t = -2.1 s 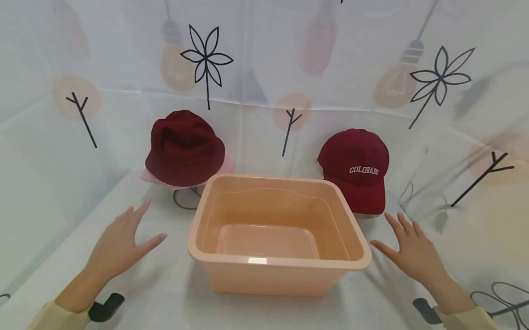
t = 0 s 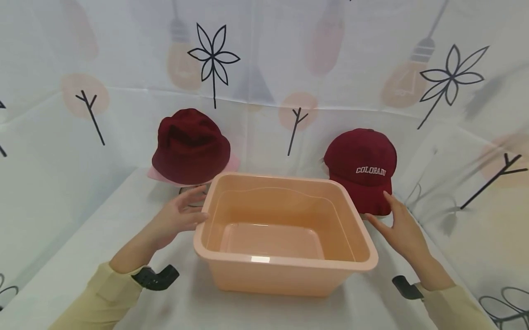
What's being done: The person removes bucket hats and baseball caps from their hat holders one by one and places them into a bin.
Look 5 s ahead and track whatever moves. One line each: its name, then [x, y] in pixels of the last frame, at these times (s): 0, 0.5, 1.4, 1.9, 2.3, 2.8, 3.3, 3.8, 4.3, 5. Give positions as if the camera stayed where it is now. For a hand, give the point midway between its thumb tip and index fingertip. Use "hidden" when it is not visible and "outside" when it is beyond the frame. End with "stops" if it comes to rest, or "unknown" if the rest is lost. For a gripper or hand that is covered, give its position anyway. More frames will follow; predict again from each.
right hand: [386, 205] [391, 192] [394, 173] [398, 161] [395, 155] [393, 149] [386, 150] [398, 146] [398, 153] [405, 149]

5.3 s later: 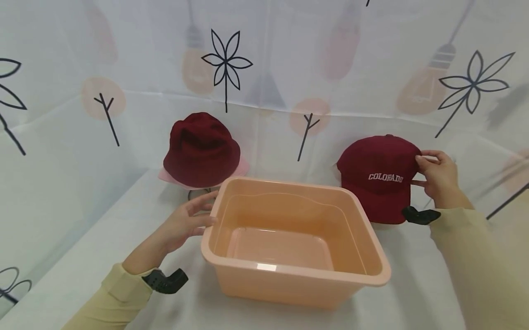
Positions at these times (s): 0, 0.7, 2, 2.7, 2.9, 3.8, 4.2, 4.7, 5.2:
maroon Colorado baseball cap: [379, 175] [386, 157] hidden [364, 138] [350, 144] [314, 169] [306, 183] [301, 212] [292, 231]
right hand: [424, 153] [438, 131] unknown

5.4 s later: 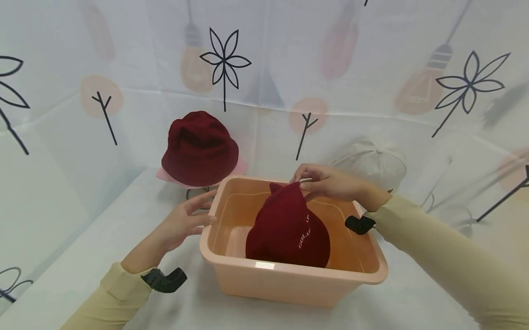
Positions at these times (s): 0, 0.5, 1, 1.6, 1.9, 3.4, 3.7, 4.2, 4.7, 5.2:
maroon Colorado baseball cap: [287, 232] [276, 237] [267, 241] [263, 244] [264, 246] [269, 244] stops
right hand: [305, 188] [291, 202] [286, 216] [276, 249] [274, 258] [313, 208] [334, 206] [367, 197] [384, 192] [390, 183]

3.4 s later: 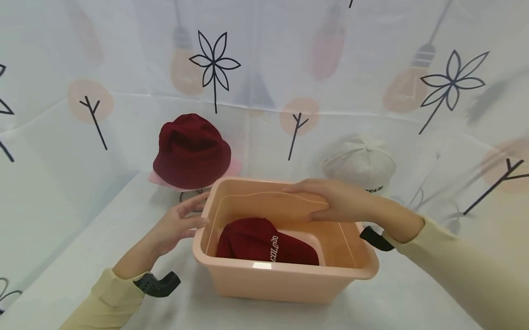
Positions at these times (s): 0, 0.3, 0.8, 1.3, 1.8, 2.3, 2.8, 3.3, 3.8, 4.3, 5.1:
right hand: [303, 207] [324, 204] [356, 194] [373, 189] [379, 180] [383, 168] [382, 165] [389, 160] [394, 160] [399, 160] [408, 147]

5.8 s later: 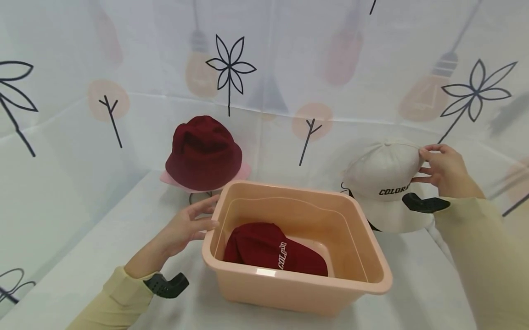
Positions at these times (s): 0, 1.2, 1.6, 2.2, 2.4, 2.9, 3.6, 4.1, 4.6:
white Colorado baseball cap: [386, 184] [393, 175] [392, 175] [391, 160] [391, 154] [403, 137] [394, 133] [370, 145] [345, 159]
right hand: [427, 148] [438, 133] [434, 129] unknown

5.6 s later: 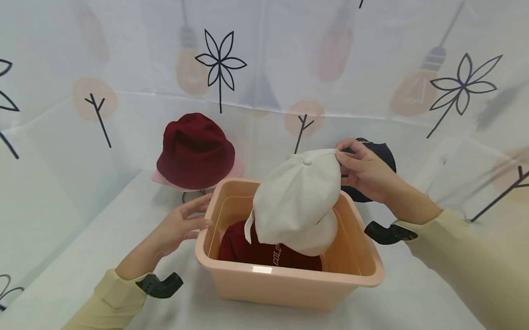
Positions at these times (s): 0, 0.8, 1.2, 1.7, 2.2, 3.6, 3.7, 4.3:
white Colorado baseball cap: [297, 202] [284, 229] [282, 236] [277, 241] [271, 242] stops
right hand: [344, 154] [307, 185] [304, 193] [298, 233] [276, 243] [300, 216] [306, 214] [343, 214]

